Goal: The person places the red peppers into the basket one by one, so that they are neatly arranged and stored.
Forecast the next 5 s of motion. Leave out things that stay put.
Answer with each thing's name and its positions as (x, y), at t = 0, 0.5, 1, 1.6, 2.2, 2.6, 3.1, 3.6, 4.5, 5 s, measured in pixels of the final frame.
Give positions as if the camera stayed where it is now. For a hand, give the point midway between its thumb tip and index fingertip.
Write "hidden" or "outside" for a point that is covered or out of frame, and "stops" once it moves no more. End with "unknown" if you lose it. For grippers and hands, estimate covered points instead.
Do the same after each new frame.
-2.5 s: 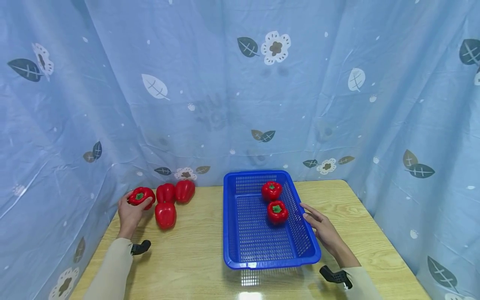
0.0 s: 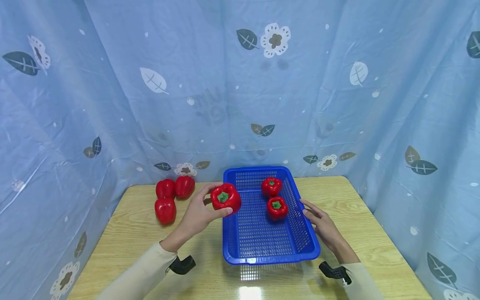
red bell pepper: (226, 199) (243, 202) (257, 205) (271, 210) (281, 220) (284, 225) (286, 230) (287, 236) stops
left hand: (227, 198) (245, 200) (259, 202) (273, 208) (284, 219) (288, 225) (289, 231) (288, 236) (278, 214) (258, 208)

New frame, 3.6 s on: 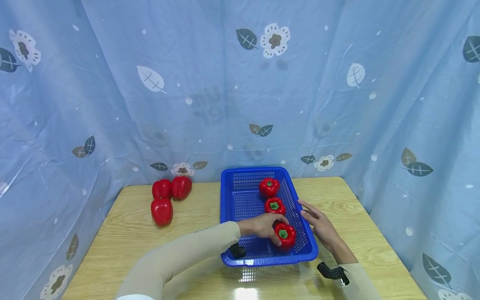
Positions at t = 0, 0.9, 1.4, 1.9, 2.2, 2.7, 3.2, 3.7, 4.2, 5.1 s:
left hand: (286, 237) (276, 215) (256, 210) (235, 204) (221, 201) (198, 196) (176, 202) (157, 204) (153, 204) (158, 206)

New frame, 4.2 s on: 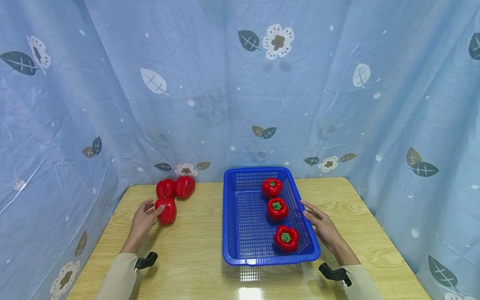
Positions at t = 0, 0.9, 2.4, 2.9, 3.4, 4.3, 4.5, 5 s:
red bell pepper: (166, 212) (166, 211) (171, 212) (177, 206) (188, 199) (220, 189) (226, 184) (239, 180)
left hand: (157, 203) (161, 206) (170, 207) (176, 202) (187, 196) (219, 185) (225, 180) (239, 175)

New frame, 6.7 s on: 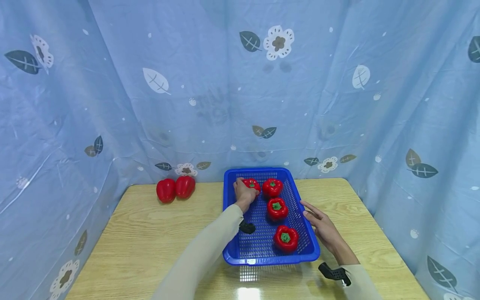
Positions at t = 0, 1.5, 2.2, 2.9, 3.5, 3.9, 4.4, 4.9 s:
left hand: (252, 186) (240, 175) (220, 177) (192, 176) (170, 176) (160, 178) (157, 181) (160, 183)

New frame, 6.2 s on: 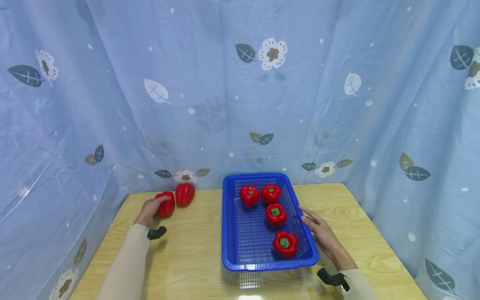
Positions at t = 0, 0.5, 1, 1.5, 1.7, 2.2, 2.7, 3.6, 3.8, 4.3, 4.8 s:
red bell pepper: (165, 204) (163, 206) (164, 205) (170, 205) (175, 205) (186, 203) (201, 200) (235, 197) (241, 198) (251, 203) (256, 206)
left hand: (163, 200) (160, 201) (162, 201) (169, 201) (173, 201) (184, 200) (202, 198) (238, 196) (244, 196) (253, 202) (258, 208)

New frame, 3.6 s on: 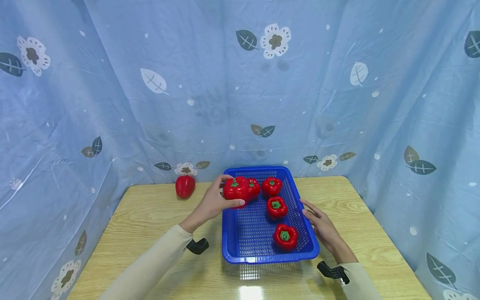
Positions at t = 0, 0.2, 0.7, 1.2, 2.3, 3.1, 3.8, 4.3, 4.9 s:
red bell pepper: (236, 191) (243, 192) (252, 196) (257, 200) (254, 204) stops
left hand: (239, 189) (245, 190) (254, 196) (259, 201) (255, 204) (248, 195) (232, 184) (215, 182) (195, 175)

